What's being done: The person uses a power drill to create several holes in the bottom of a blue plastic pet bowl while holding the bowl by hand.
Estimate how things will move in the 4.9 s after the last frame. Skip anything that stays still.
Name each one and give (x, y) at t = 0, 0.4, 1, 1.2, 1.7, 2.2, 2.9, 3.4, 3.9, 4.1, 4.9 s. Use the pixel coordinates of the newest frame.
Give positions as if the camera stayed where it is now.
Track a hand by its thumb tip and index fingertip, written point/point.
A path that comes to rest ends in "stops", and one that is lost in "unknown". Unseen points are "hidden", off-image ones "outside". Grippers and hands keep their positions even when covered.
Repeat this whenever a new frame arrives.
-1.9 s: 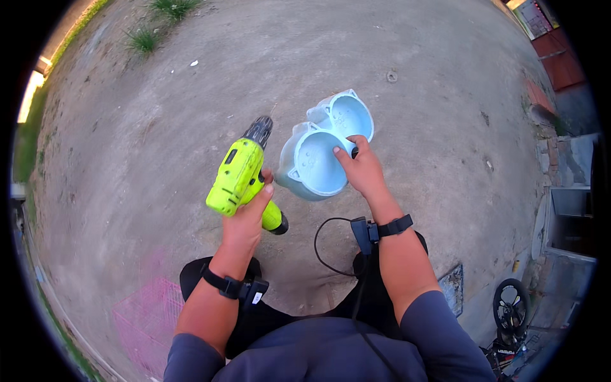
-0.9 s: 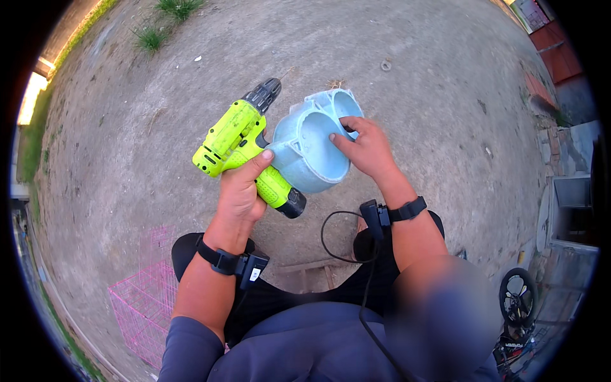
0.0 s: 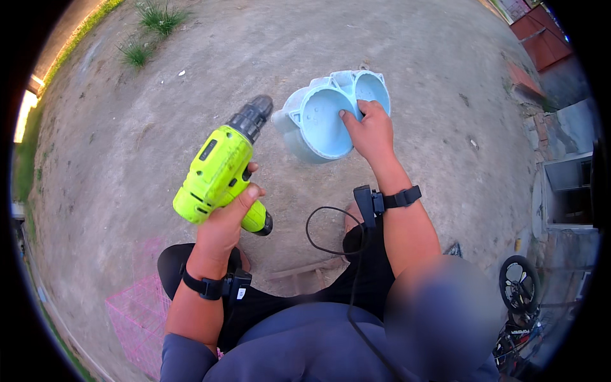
lime green cordless drill: (221, 172) (268, 183) (273, 171) (273, 173) (273, 175) (272, 174) (268, 176) stops
light blue double pet bowl: (338, 112) (337, 105) (331, 106) (329, 106) (326, 106) (324, 108) (320, 111) stops
left hand: (254, 189)/(240, 157) (293, 203)/(282, 172) (301, 185)/(292, 161) (301, 185)/(293, 162) (303, 187)/(295, 165) (302, 188)/(295, 162) (298, 188)/(292, 168) stops
right hand: (343, 115)/(353, 110) (341, 111)/(351, 103) (334, 113)/(344, 109) (334, 113)/(343, 110) (333, 112)/(339, 109) (333, 112)/(341, 112) (331, 115)/(339, 114) stops

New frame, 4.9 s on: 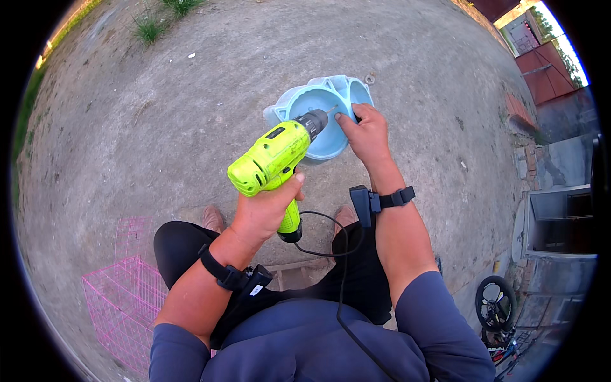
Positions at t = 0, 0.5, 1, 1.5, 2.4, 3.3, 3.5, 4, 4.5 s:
lime green cordless drill: (274, 160) (274, 157) (267, 162) (262, 165) (264, 158) (264, 159) (260, 158) stops
light blue double pet bowl: (327, 111) (324, 112) (327, 111) (330, 109) (340, 90) (339, 95) stops
left hand: (302, 177)/(298, 161) (301, 173)/(296, 158) (291, 177)/(286, 160) (287, 179)/(284, 161) (292, 174)/(288, 153) (292, 173)/(290, 158) (288, 173)/(287, 158) stops
right hand: (339, 118)/(345, 117) (335, 120)/(340, 117) (332, 119)/(336, 113) (334, 122)/(338, 116) (343, 104)/(353, 97) (342, 107)/(351, 101) stops

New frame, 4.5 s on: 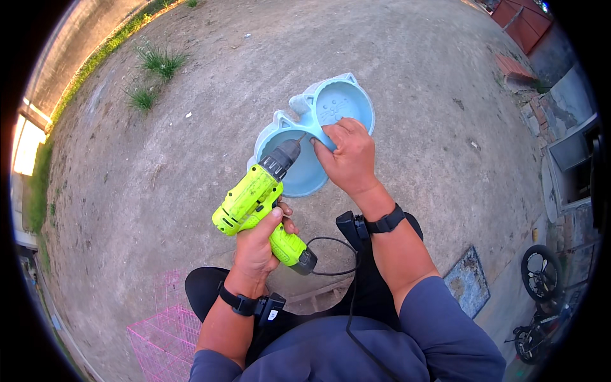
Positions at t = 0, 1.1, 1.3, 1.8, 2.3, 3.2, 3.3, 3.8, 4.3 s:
lime green cordless drill: (255, 202) (243, 199) (241, 201) (245, 200) (245, 197) (259, 205) (259, 205) (266, 208) (262, 211)
light blue double pet bowl: (314, 129) (303, 119) (299, 127) (301, 127) (312, 139) (345, 106) (342, 108) (338, 110) (343, 115)
left hand: (280, 211)/(279, 197) (265, 209)/(268, 194) (259, 211)/(264, 197) (264, 219)/(264, 196) (260, 218)/(255, 186) (280, 223)/(280, 198) (282, 222)/(282, 197) (289, 224)/(288, 199) (283, 230)/(283, 202)
right hand: (320, 141)/(324, 134) (320, 144)/(325, 124) (339, 148)/(350, 123) (332, 160)/(336, 131) (348, 151)/(347, 145) (362, 125)/(359, 107) (362, 123)/(355, 106) (367, 128)/(350, 106) (353, 145)/(343, 115)

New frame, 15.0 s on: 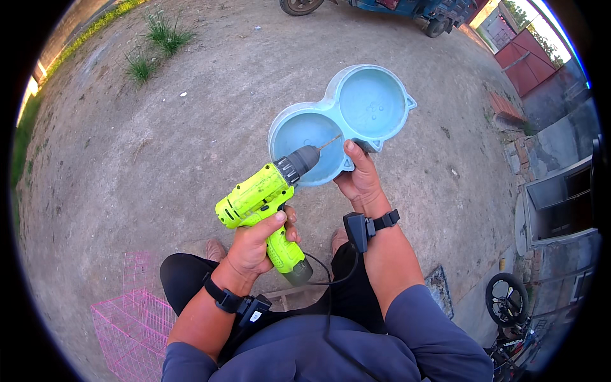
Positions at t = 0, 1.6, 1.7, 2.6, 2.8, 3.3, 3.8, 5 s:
right hand: (349, 140)/(335, 127) (348, 140)/(333, 128) (348, 140)/(334, 129) (350, 161)/(349, 131) (351, 158)/(349, 128) (351, 154)/(347, 127) (351, 152)/(346, 125) (334, 153)/(338, 128)

